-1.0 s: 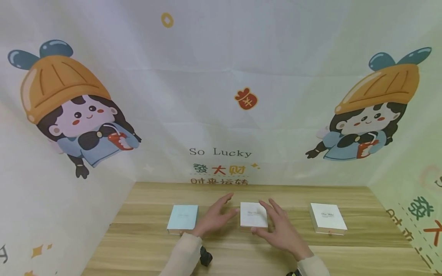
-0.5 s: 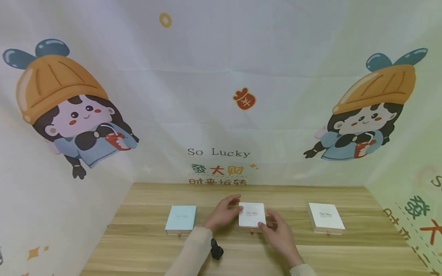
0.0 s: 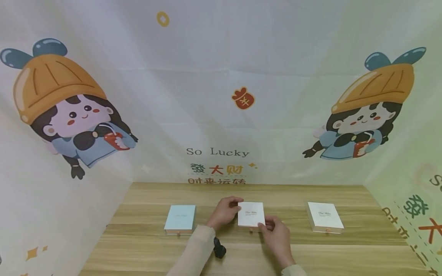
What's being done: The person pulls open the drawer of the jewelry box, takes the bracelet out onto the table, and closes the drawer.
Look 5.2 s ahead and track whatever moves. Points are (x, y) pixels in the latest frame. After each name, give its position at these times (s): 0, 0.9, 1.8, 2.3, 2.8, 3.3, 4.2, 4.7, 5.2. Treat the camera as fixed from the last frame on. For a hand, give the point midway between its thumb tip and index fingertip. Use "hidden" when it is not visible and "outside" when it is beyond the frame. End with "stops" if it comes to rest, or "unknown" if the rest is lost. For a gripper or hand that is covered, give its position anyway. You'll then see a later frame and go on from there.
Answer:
white jewelry box with sliding drawer: (251, 215) (249, 217) (244, 220) (244, 222) (244, 222) (245, 222) (248, 222) stops
left hand: (236, 199) (231, 204) (227, 218) (231, 225) (231, 223) (233, 216) (245, 216) stops
right hand: (254, 215) (253, 214) (252, 209) (248, 206) (247, 206) (250, 203) (250, 215) (251, 217) (253, 217)

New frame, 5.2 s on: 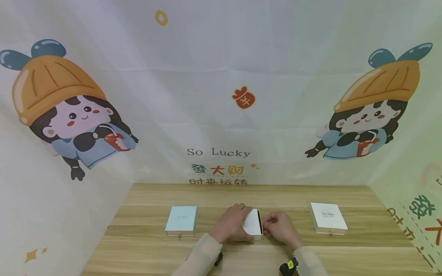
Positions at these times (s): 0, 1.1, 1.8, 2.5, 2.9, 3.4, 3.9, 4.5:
right hand: (255, 218) (261, 219) (265, 218) (268, 219) (269, 219) (271, 219) (272, 219) (276, 219)

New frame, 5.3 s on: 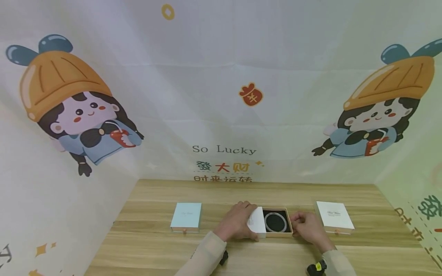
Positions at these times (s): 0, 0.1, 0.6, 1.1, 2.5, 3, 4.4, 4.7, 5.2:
translucent bangle bracelet: (276, 222) (276, 222) (276, 222) (276, 222) (270, 221) (271, 220) (263, 243) (262, 259) (252, 268)
right hand: (282, 217) (282, 216) (280, 211) (272, 211) (258, 215) (258, 216) (255, 232) (246, 246) (237, 261)

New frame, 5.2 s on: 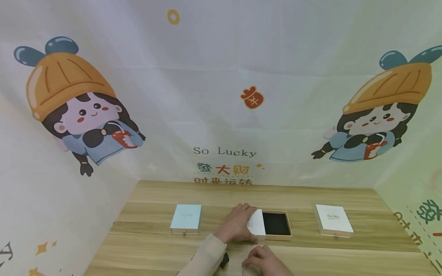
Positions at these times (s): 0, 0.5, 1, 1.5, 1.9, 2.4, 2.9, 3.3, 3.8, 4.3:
right hand: (237, 263) (235, 265) (238, 262) (247, 243) (256, 222) (277, 198) (285, 208) (282, 218) stops

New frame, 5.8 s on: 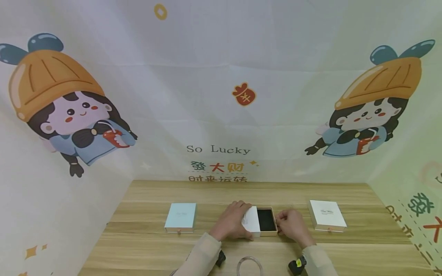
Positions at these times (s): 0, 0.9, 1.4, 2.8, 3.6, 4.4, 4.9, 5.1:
left hand: (245, 215) (245, 215) (245, 216) (231, 204) (230, 219) (227, 216) (226, 211) (226, 208)
right hand: (267, 215) (262, 216) (254, 216) (248, 202) (246, 207) (248, 211) (249, 216) (249, 217)

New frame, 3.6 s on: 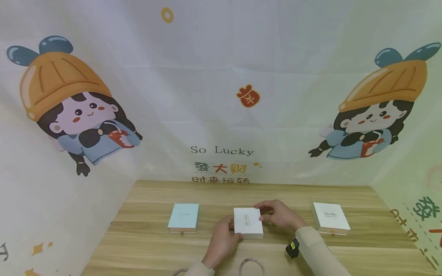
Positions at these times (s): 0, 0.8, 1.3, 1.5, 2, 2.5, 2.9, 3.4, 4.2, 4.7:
left hand: (233, 220) (230, 217) (229, 211) (229, 209) (228, 204) (229, 203) (228, 203) (228, 204) (233, 197) (257, 200)
right hand: (249, 208) (251, 212) (252, 217) (252, 219) (251, 222) (249, 224) (250, 224) (250, 224) (276, 210) (298, 202)

